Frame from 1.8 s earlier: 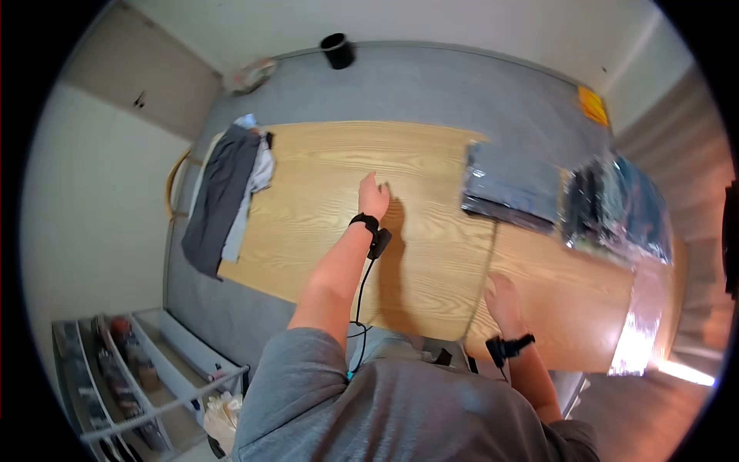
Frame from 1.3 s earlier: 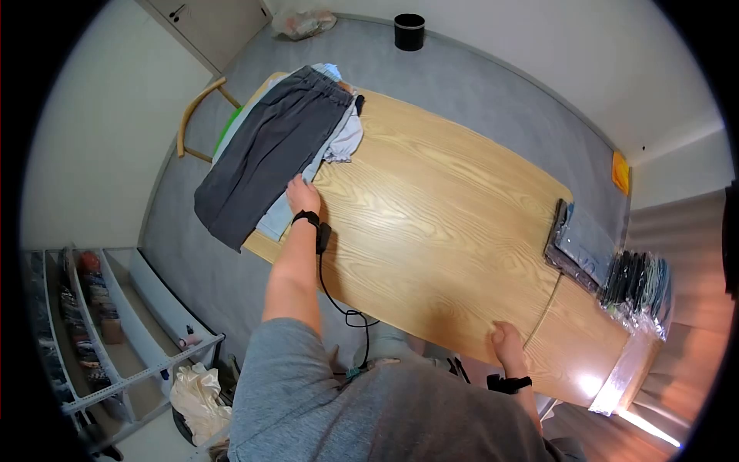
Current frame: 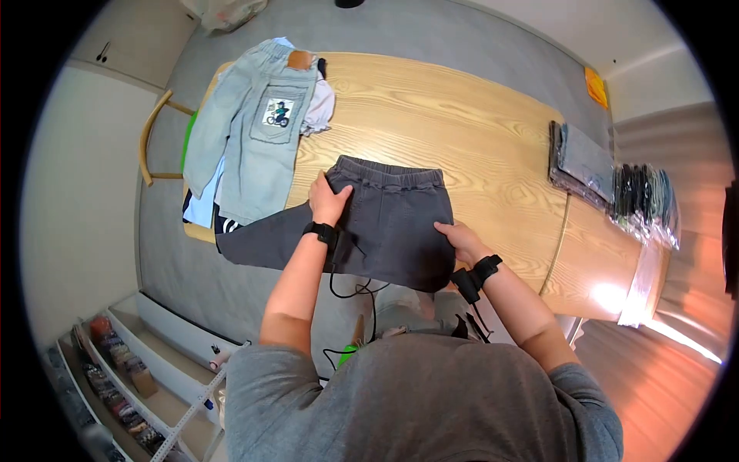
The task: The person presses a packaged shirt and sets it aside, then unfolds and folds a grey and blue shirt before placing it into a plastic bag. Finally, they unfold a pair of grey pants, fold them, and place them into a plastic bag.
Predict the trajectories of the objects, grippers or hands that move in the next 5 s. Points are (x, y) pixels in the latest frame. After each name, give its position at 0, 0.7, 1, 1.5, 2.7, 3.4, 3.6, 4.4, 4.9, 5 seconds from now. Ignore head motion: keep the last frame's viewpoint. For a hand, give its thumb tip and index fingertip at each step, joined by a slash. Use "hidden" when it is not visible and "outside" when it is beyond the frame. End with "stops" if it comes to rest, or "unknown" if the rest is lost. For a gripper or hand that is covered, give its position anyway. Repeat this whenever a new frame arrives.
dark grey pants: (375, 225) (551, 355) (576, 431) (589, 452) (597, 443) (590, 444) (601, 439) (581, 359) (472, 234) (483, 236)
left hand: (349, 185)/(320, 168) (544, 323)/(539, 311) (586, 404)/(590, 398) (621, 425)/(624, 418) (610, 430)/(621, 428) (606, 424)/(613, 420) (617, 427)/(626, 423) (589, 297)/(592, 267) (355, 176)/(336, 150) (387, 196)/(380, 169)
right hand: (436, 220)/(429, 220) (532, 354)/(530, 348) (557, 424)/(560, 415) (585, 454)/(589, 448) (600, 424)/(612, 419) (568, 410)/(580, 405) (558, 390)/(572, 388) (573, 352)/(575, 347) (577, 264)/(582, 258) (566, 257)/(573, 253)

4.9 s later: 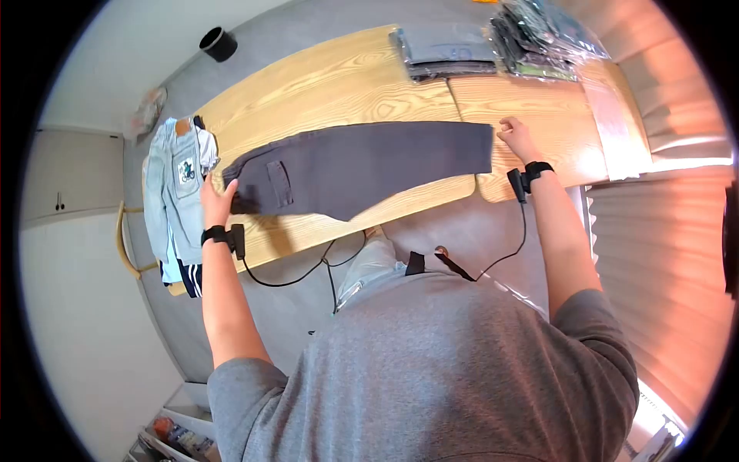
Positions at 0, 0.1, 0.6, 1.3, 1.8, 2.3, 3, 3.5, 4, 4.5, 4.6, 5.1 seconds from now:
dark grey pants: (352, 167) (348, 161) (350, 159) (358, 159) (364, 153) (358, 153) (356, 151) (359, 147) (370, 154) (359, 145) (342, 149) (325, 159)
left hand: (230, 179)/(212, 170) (254, 178)/(241, 163) (340, 212)/(326, 191) (335, 209)/(328, 189) (354, 204)/(354, 191) (349, 199)/(350, 188) (326, 181)/(321, 183) (355, 185)/(347, 164) unknown
right hand: (494, 133)/(498, 125) (482, 136)/(490, 129) (470, 136)/(485, 137) (470, 131)/(484, 137) (476, 114)/(486, 112) (377, 186)/(366, 175) (377, 165)/(379, 159) (377, 160)/(384, 159) (480, 132)/(496, 128) (454, 109)/(457, 105) (417, 111)/(428, 100) (366, 174)/(354, 148)

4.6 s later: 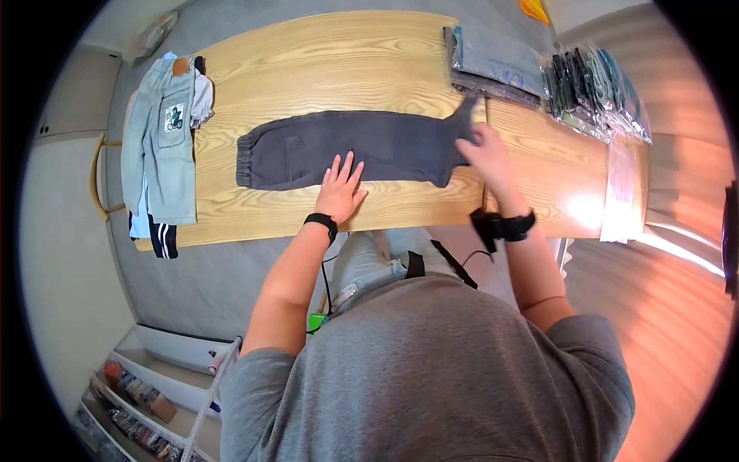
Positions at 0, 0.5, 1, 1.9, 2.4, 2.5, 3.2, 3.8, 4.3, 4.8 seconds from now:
dark grey pants: (360, 146) (335, 147) (336, 147) (332, 149) (328, 148) (323, 146) (306, 151) (310, 151) (347, 142) (379, 144)
left hand: (364, 189)/(361, 160) (362, 190)/(358, 168) (363, 192)/(357, 168) (358, 193)/(349, 172) (358, 190)/(352, 160) (357, 191)/(351, 160) (354, 197)/(355, 191) (354, 196)/(356, 186) (357, 193)/(354, 160) (364, 190)/(357, 158)
right hand: (458, 136)/(472, 127) (376, 176)/(372, 145) (371, 169)/(367, 145) (364, 169)/(353, 150) (359, 148)/(361, 129) (342, 138)/(343, 117) (340, 183)/(332, 157) (271, 174)/(264, 152) (434, 125)/(434, 127) (503, 159)/(500, 158)

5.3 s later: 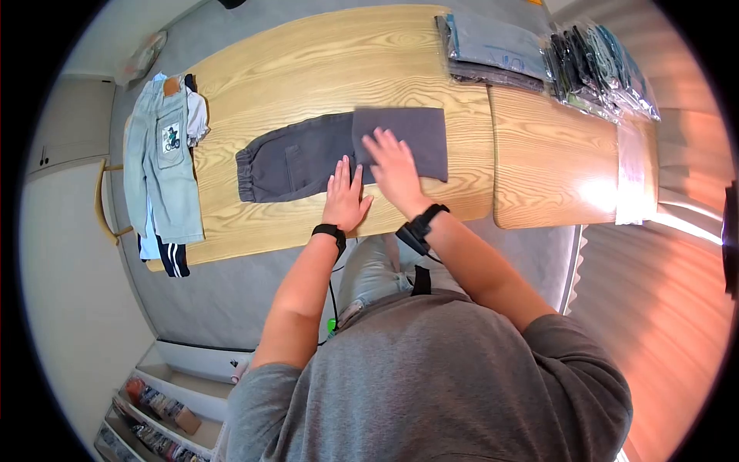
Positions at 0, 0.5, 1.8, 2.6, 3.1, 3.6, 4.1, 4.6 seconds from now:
dark grey pants: (344, 150) (336, 152) (385, 143) (388, 142) (395, 140) (388, 136) stops
left hand: (370, 194)/(358, 162) (365, 198)/(356, 172) (437, 159)/(425, 144) (387, 180)/(396, 156) (389, 177)/(394, 149) (393, 170)/(391, 139) (420, 187)/(418, 157) (518, 173)/(520, 145)
right hand: (377, 163)/(368, 135) (370, 170)/(354, 153) (376, 170)/(373, 154) (409, 160)/(415, 136) (537, 173)/(537, 165) (622, 199)/(624, 197) (621, 192)/(619, 191) (619, 192)/(618, 188)

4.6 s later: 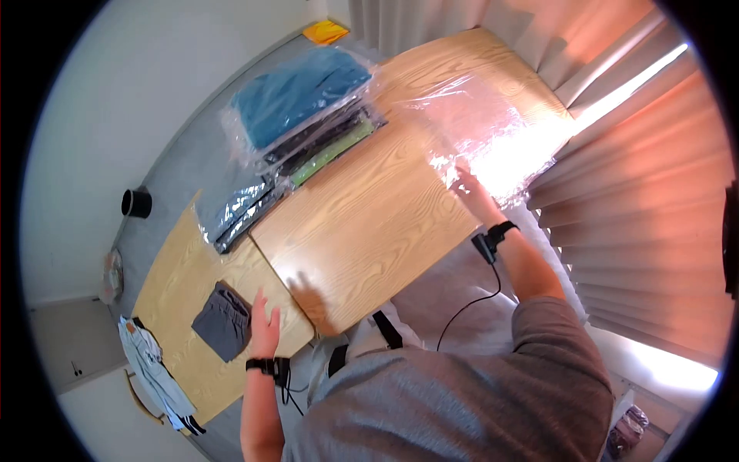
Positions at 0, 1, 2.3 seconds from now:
dark grey pants: (223, 321) (223, 321) (265, 331)
clear plastic bag: (476, 144) (214, 356) (193, 358)
left hand: (275, 308)/(261, 287) (209, 380)/(202, 366) (219, 377)/(211, 365)
right hand: (454, 185)/(452, 181) (271, 303)/(272, 308) (283, 333)/(275, 318)

